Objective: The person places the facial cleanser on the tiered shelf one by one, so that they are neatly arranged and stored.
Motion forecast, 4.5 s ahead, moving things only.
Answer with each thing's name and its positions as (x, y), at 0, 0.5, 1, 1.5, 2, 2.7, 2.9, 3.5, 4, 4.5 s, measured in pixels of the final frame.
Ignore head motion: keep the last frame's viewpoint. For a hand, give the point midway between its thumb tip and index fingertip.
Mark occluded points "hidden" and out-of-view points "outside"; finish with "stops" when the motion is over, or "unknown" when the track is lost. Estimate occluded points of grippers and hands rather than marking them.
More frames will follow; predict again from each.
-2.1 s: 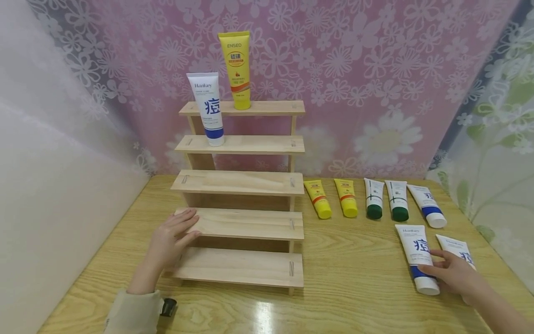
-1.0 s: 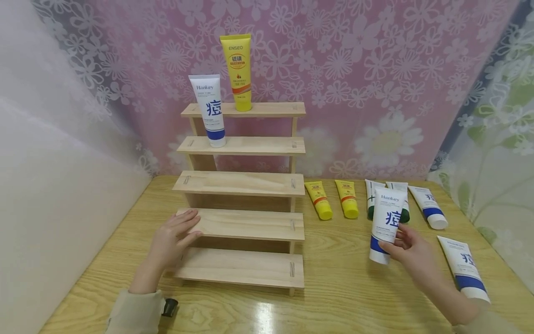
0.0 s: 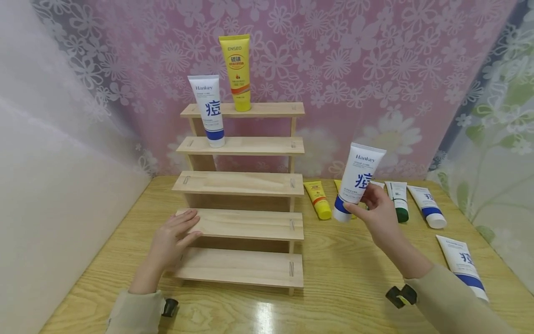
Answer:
white and blue cleanser tube: (357, 180) (334, 151) (309, 129) (290, 114) (278, 109) (274, 108) stops
right hand: (355, 191) (331, 164) (309, 143) (293, 127) (284, 121) (281, 119) (281, 120) (281, 120) (290, 127) (298, 150)

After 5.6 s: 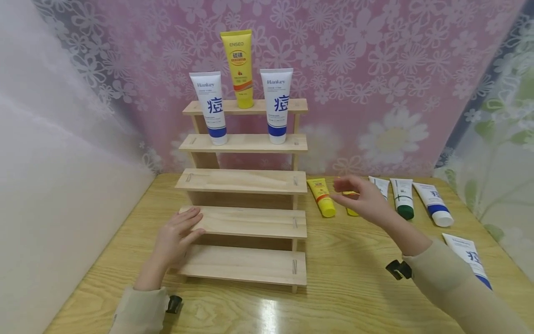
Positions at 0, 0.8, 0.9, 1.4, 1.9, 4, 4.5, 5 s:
right hand: (336, 191) (376, 212) (385, 215) (420, 231) (454, 243) unknown

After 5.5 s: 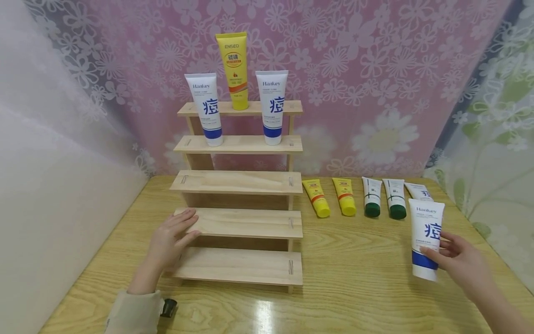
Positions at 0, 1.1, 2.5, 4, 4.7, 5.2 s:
white and blue cleanser tube: (426, 238) (344, 194) (243, 159) (204, 150) stops
right hand: (433, 239) (349, 197) (252, 164) (213, 153) (223, 160) (254, 174)

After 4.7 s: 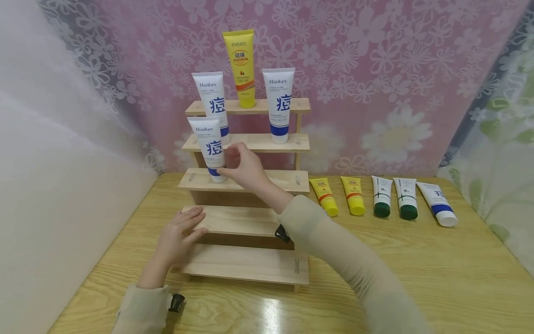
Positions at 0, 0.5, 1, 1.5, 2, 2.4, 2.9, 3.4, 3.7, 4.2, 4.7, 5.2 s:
right hand: (230, 159) (261, 173) (299, 180) (328, 186) (335, 191) (336, 191) (335, 191) (333, 193) (331, 193) (329, 194) (329, 193) (332, 190)

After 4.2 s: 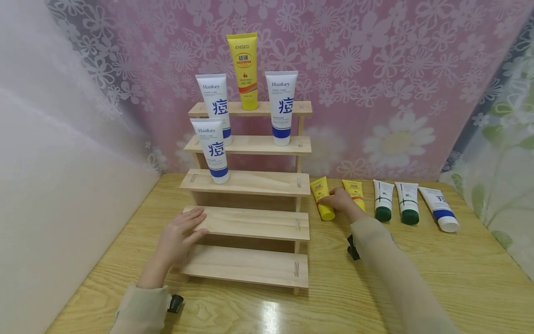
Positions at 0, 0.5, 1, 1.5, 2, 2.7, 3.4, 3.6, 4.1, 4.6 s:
yellow cleanser tube: (323, 199) (323, 197) (326, 194) (328, 191) (331, 187) (326, 175) (301, 154) (293, 152) (280, 154) (278, 155)
right hand: (330, 197) (331, 196) (334, 193) (338, 191) (339, 189) (334, 178) (309, 160) (301, 158) (289, 159) (286, 161)

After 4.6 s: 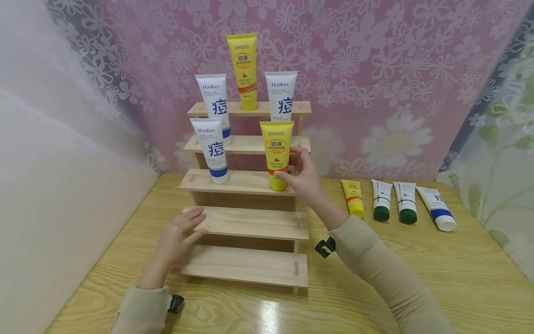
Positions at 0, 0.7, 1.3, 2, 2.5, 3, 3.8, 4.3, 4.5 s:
right hand: (286, 161) (287, 160) (290, 160) (325, 170) (352, 177) (363, 183) (366, 190) (362, 194) (361, 195)

